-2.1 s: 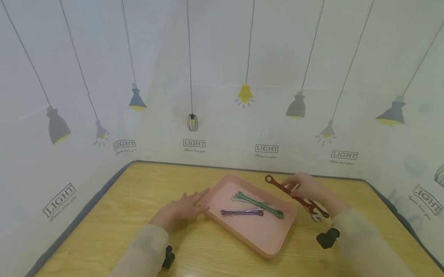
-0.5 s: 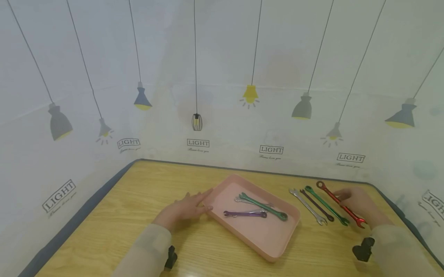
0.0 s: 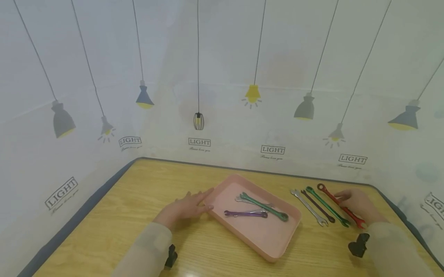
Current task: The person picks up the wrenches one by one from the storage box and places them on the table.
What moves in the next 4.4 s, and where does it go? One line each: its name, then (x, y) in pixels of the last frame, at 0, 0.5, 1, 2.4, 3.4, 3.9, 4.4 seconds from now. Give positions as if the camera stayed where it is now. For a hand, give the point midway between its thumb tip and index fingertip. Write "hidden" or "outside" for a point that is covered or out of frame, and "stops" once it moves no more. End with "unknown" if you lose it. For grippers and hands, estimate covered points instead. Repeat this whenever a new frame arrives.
right hand: (332, 198) (331, 197) (330, 196) (294, 189) (263, 202) (260, 205) (263, 206)

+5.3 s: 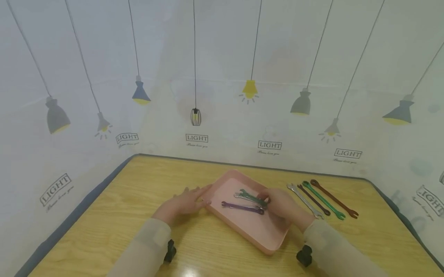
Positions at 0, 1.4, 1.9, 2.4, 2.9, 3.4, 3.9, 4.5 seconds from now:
green ratchet wrench: (261, 202) (293, 204) (318, 215) (337, 232) (345, 244) stops
right hand: (262, 200) (288, 200) (313, 209) (330, 220) (338, 235) (336, 240) (328, 227) (286, 209)

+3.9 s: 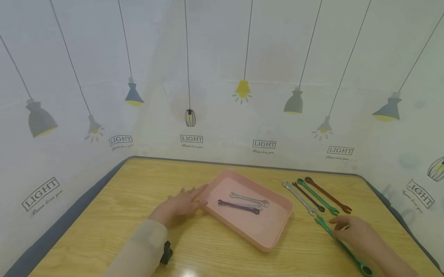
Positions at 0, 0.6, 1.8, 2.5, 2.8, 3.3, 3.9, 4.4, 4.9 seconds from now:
right hand: (323, 223) (282, 207) (245, 188) (237, 190) (241, 194) (240, 196) (241, 197) (244, 196) (245, 195)

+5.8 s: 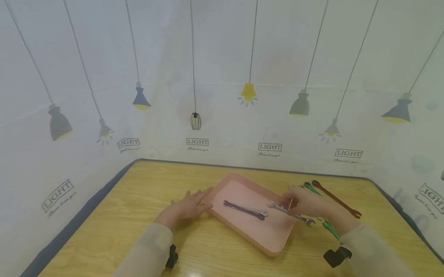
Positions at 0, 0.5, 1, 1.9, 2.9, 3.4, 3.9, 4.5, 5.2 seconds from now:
silver open-end wrench: (291, 213) (308, 219) (328, 226) (361, 243) (357, 240) stops
right hand: (279, 206) (295, 212) (313, 216) (344, 229) (342, 227) (342, 226) (336, 220) (306, 215) (277, 203)

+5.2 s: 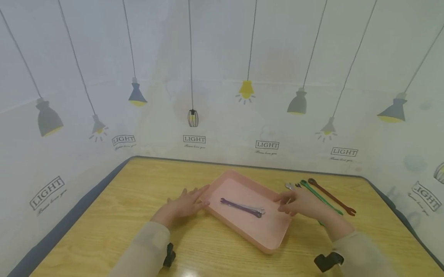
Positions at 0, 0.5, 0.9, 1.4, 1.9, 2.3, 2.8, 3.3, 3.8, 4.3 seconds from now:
purple wrench: (241, 208) (241, 208) (241, 208) (241, 208) (241, 207) (242, 207) (243, 206) (245, 202) (252, 196) (269, 198)
right hand: (274, 201) (256, 199) (246, 194) (238, 193) (237, 201) (238, 203) (240, 202) (242, 199) (247, 192) (264, 194)

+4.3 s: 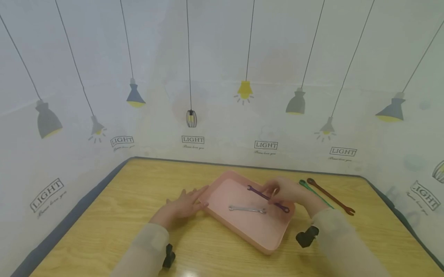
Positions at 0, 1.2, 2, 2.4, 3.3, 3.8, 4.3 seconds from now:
purple wrench: (268, 199) (320, 212) (352, 226) (362, 234) (365, 238) stops
right hand: (262, 194) (311, 207) (341, 218) (350, 225) (353, 228) (348, 223) (329, 217)

